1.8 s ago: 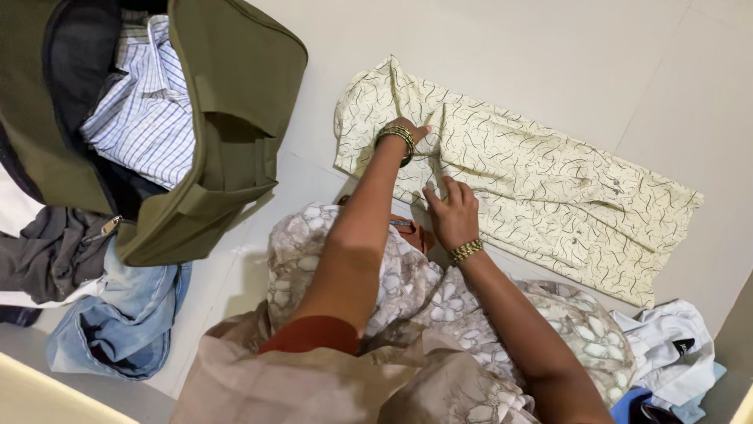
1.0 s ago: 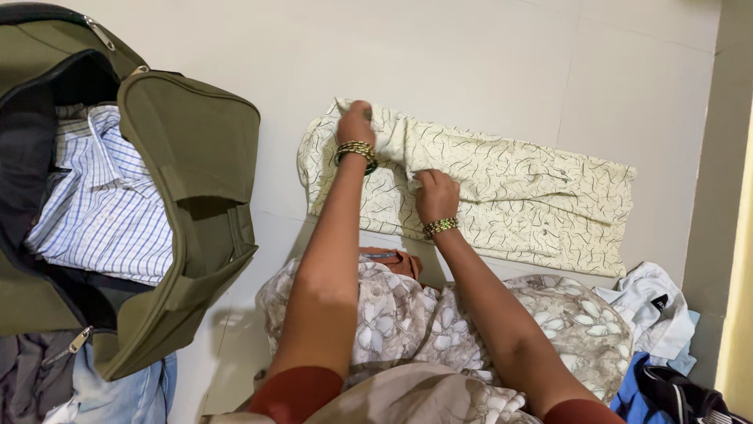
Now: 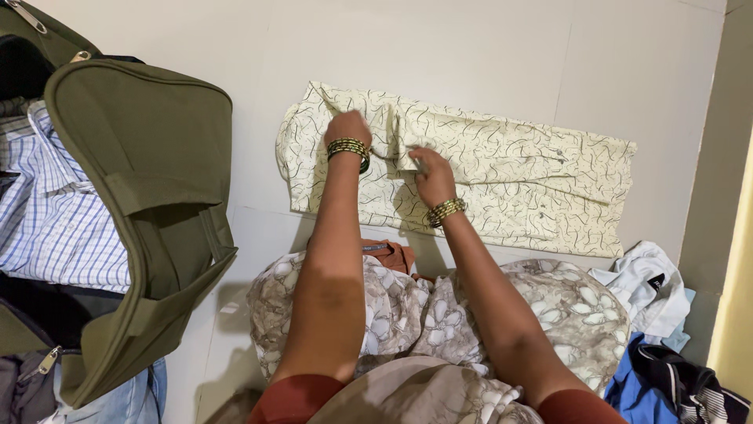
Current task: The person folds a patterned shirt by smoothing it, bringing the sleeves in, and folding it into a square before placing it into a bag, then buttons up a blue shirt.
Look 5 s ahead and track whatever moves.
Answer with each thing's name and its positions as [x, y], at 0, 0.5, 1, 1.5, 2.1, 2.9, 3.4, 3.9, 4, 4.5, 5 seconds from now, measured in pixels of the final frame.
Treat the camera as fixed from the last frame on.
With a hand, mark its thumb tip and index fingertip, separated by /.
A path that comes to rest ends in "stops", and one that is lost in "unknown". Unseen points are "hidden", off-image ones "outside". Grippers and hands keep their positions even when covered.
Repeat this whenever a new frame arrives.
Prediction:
left hand: [362, 126]/[359, 129] [375, 148]/[363, 146] [400, 125]/[390, 137] [413, 118]/[422, 120] [379, 141]/[367, 112] [437, 161]/[435, 136] [414, 155]/[397, 129] [457, 161]/[445, 126] [460, 158]/[446, 122] [465, 190]/[465, 161] [453, 195]/[441, 163]
right hand: [420, 175]/[411, 156] [408, 159]/[409, 155] [405, 166]/[400, 157] [393, 200]/[396, 202] [363, 133]/[366, 121] [427, 167]/[429, 145] [493, 164]/[502, 154] [472, 143]/[486, 121] [487, 142]/[505, 119] [466, 189]/[481, 165] [518, 187]/[545, 173]

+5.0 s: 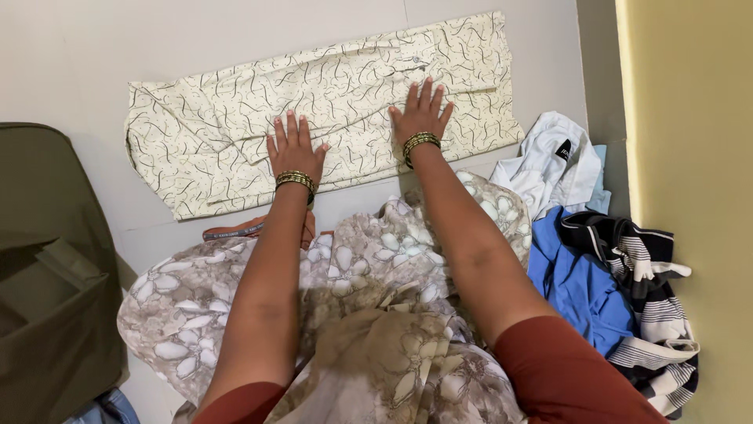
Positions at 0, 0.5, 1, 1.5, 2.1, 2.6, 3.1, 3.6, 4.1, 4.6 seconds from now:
left hand: [325, 143]/[302, 115] [309, 140]/[286, 113] [251, 140]/[229, 119] [217, 137]/[221, 138] [244, 101]/[226, 80] [199, 103]/[165, 85] [207, 96]/[184, 80] [198, 96]/[173, 78] [283, 105]/[263, 79] [318, 106]/[308, 76]
right hand: [390, 108]/[414, 81] [355, 131]/[365, 97] [362, 131]/[373, 98] [366, 129]/[373, 95] [225, 94]/[221, 86] [222, 99]/[225, 68] [214, 111]/[206, 82] [266, 87]/[280, 56] [291, 83]/[305, 51] [327, 110]/[334, 79]

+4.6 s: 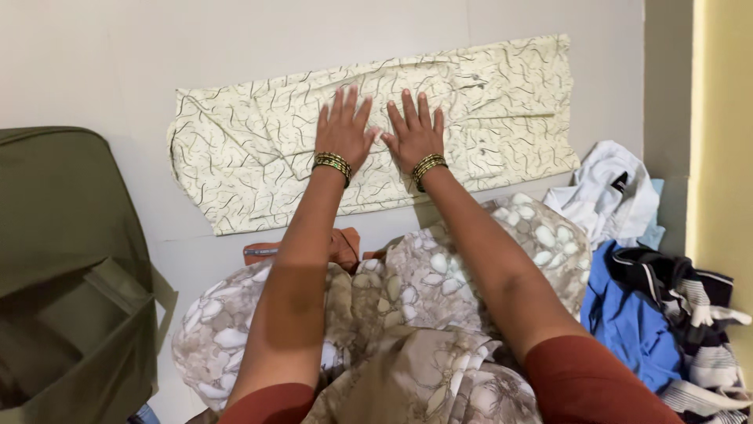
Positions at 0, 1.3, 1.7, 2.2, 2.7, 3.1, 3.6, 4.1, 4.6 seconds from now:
cream patterned shirt: [376, 135] [376, 135] [376, 135] [383, 133] [362, 131] [351, 137] [309, 147] [315, 139] [329, 144]
left hand: [378, 126]/[370, 94] [383, 152]/[377, 128] [386, 166]/[384, 139] [345, 160]/[344, 160] [438, 135]/[441, 111] [486, 105]/[464, 88] [337, 116]/[364, 111] [351, 144]/[319, 145] [378, 171]/[331, 157]
right hand: [384, 129]/[394, 97] [474, 77]/[478, 82] [508, 106]/[510, 110] [475, 129]/[486, 123] [533, 103]/[573, 103] [496, 108]/[506, 92] [362, 145]/[371, 123] [438, 162]/[447, 145] [453, 177]/[465, 154]

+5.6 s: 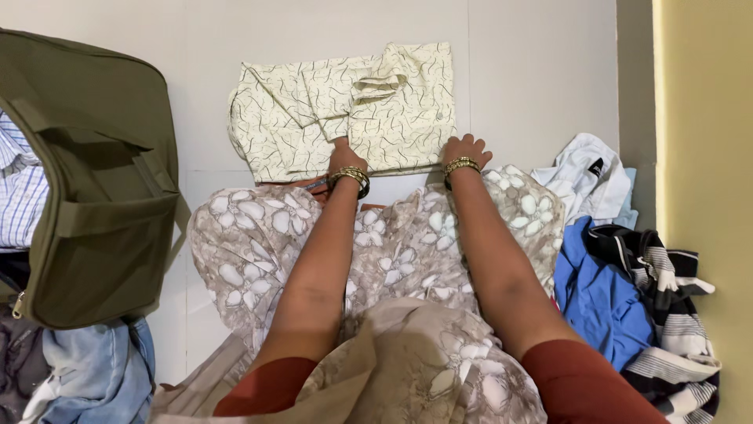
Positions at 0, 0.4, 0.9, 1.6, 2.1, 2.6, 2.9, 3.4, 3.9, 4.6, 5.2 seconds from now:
cream patterned shirt: [345, 113] [348, 112] [354, 114] [352, 120] [352, 126] [356, 127] [354, 129] [354, 123] stops
left hand: [356, 159]/[343, 140] [379, 121]/[368, 91] [363, 95]/[353, 74] [357, 101]/[351, 93] [353, 90]/[343, 81] [360, 76]/[351, 85] [336, 72]/[324, 67] [349, 97]/[344, 113] [349, 108]/[343, 116] [355, 129]/[356, 129] [351, 134]/[357, 133]
right hand: [450, 151]/[453, 147] [430, 141]/[426, 140] [427, 140]/[422, 140] [434, 114]/[430, 100] [443, 90]/[436, 82] [441, 73]/[447, 69] [443, 66]/[448, 63] [373, 122]/[375, 116] [359, 131]/[361, 129] [368, 137]/[372, 138] [363, 143]/[361, 141]

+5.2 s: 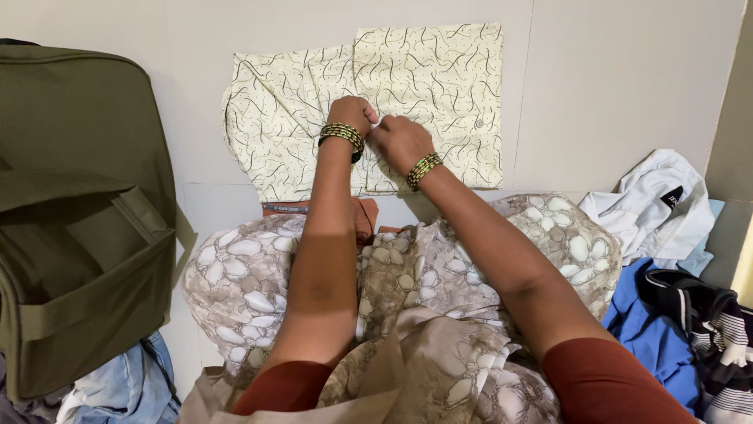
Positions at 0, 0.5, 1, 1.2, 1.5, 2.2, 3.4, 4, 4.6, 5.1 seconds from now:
cream patterned shirt: [367, 113] [368, 112] [364, 111] [364, 111] [364, 111] [364, 111] [364, 111] [364, 111] [375, 106] [405, 106]
left hand: [365, 123]/[373, 122] [365, 122]/[373, 119] [392, 83]/[398, 80] [412, 91]/[413, 63] [414, 83]/[397, 51] [417, 59]/[411, 25] [391, 137]/[372, 104] [394, 192]/[384, 156] [399, 202]/[390, 161] [418, 203]/[417, 167]
right hand: [380, 142]/[377, 139] [379, 141]/[377, 138] [444, 82]/[433, 72] [421, 85]/[415, 73] [422, 78]/[439, 45] [412, 56]/[419, 29] [457, 146]/[483, 115] [475, 175]/[511, 153] [502, 123]/[518, 133] [531, 123]/[540, 115]

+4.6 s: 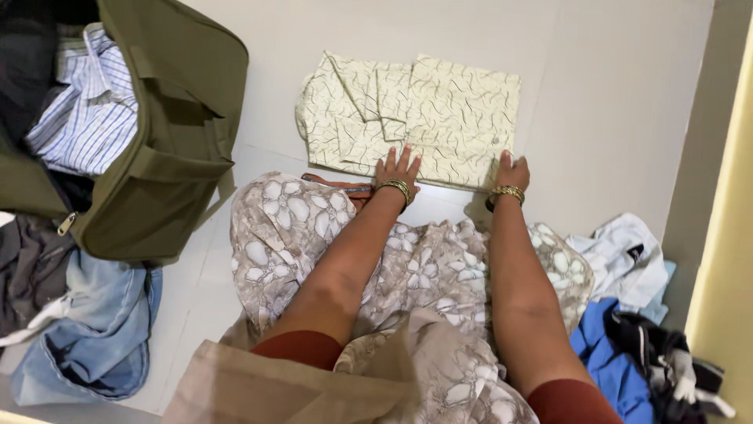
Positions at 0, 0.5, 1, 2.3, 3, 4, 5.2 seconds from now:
cream patterned shirt: [409, 122] [433, 125] [459, 127] [418, 121] [443, 140] stops
left hand: [419, 188]/[419, 156] [434, 192]/[438, 165] [438, 157]/[435, 148] [384, 142]/[377, 147] [429, 186]/[418, 181] [402, 84]/[390, 100] [401, 96]/[388, 76]
right hand: [503, 153]/[512, 166] [525, 154]/[531, 152] [553, 159]/[554, 159] [414, 200]/[409, 171] [454, 193]/[452, 184] [494, 125]/[499, 132] [497, 130]/[514, 99]

